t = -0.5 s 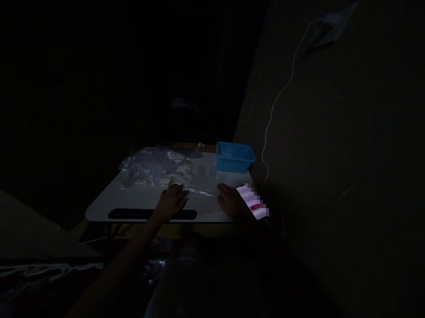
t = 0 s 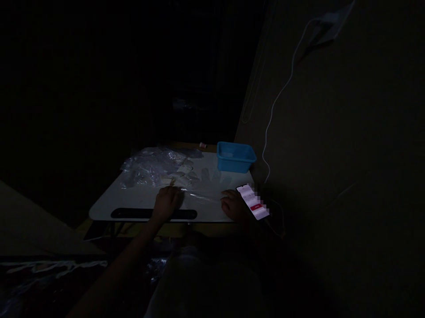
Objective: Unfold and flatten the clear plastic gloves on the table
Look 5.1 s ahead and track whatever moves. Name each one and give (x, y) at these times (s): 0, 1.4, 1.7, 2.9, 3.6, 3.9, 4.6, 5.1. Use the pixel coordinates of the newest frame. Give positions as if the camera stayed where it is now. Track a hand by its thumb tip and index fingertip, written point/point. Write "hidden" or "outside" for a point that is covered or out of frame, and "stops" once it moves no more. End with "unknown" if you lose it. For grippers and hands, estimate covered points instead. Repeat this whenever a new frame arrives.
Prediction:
left hand: (181, 193)/(181, 191) (190, 195)/(184, 178) (186, 195)/(188, 188) (193, 194)/(194, 192) (196, 197)/(195, 194) (195, 197)/(195, 194) (203, 208)/(210, 198) (193, 201)/(197, 193)

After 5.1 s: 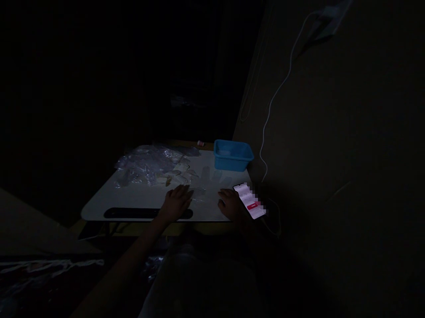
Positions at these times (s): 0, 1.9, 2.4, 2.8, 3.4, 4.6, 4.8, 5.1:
clear plastic glove: (205, 188) (204, 186) (204, 187) (204, 187) (211, 186) (213, 186) stops
right hand: (220, 201)/(216, 193) (220, 173)/(222, 170) (219, 186)/(214, 179) (218, 194)/(214, 183) (220, 193)/(219, 179) (222, 192)/(220, 181) (222, 193)/(219, 183) (224, 195)/(220, 187)

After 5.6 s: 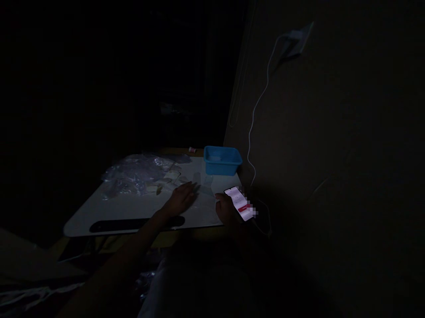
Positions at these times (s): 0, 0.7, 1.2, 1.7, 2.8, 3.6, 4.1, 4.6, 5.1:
clear plastic glove: (203, 193) (197, 201) (196, 205) (200, 204) (196, 199) (197, 200) (197, 202) (198, 204) (195, 198)
left hand: (193, 194)/(197, 185) (180, 230)/(189, 224) (181, 231)/(184, 218) (181, 217)/(186, 215) (181, 205)/(174, 195) (183, 212)/(180, 198) (181, 217)/(184, 200) (182, 216)/(181, 202) (182, 204)/(180, 189)
right hand: (219, 203)/(214, 196) (219, 230)/(213, 213) (217, 217)/(212, 218) (219, 214)/(216, 215) (212, 191)/(213, 191) (212, 203)/(213, 195) (214, 207)/(212, 197) (215, 207)/(211, 199) (213, 202)/(211, 197)

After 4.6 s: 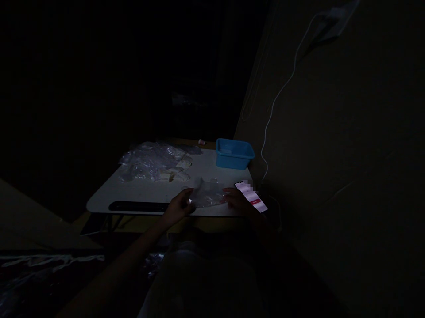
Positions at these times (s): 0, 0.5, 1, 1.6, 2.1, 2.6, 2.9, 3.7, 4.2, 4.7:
clear plastic glove: (209, 193) (206, 188) (204, 190) (202, 191) stops
left hand: (193, 204)/(192, 190) (193, 193)/(191, 178) (188, 195)/(185, 188) (189, 197)/(186, 191) (192, 192)/(191, 183) (188, 195)/(185, 184) (188, 195)/(187, 184) (184, 197)/(186, 187) (182, 198)/(186, 188) (187, 196)/(186, 187)
right hand: (225, 198)/(221, 190) (223, 194)/(221, 188) (218, 196)/(216, 188) (217, 195)/(215, 188) stops

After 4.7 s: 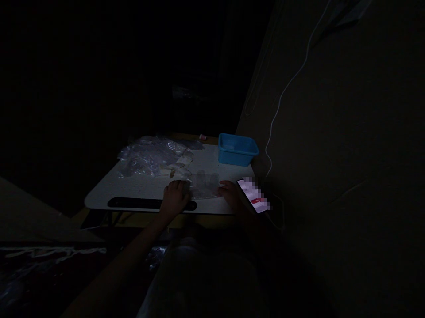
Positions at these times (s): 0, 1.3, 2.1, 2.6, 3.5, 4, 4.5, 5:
right hand: (219, 189)/(218, 183) (220, 190)/(218, 184) (218, 191)/(216, 184) (218, 190)/(216, 184) (210, 187)/(207, 177) (205, 191)/(208, 180) (193, 189)/(196, 178) (204, 186)/(208, 176)

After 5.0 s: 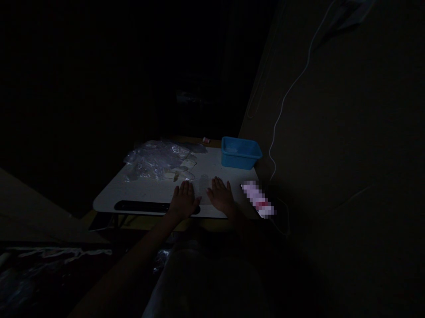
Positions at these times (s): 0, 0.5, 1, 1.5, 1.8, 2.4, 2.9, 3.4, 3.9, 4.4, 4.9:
clear plastic glove: (202, 189) (204, 188) (206, 188) (203, 190) (203, 189) (203, 189) (207, 190) (206, 188) (207, 190) (203, 196) (214, 190)
left hand: (200, 197)/(191, 184) (198, 192)/(200, 180) (206, 193)/(203, 183) (199, 192)/(197, 181) (198, 191)/(196, 182) (198, 191)/(192, 181) (197, 191)/(194, 181) (197, 192)/(194, 184) (207, 202)/(210, 190) (210, 223)/(215, 207) (207, 181)/(210, 184)

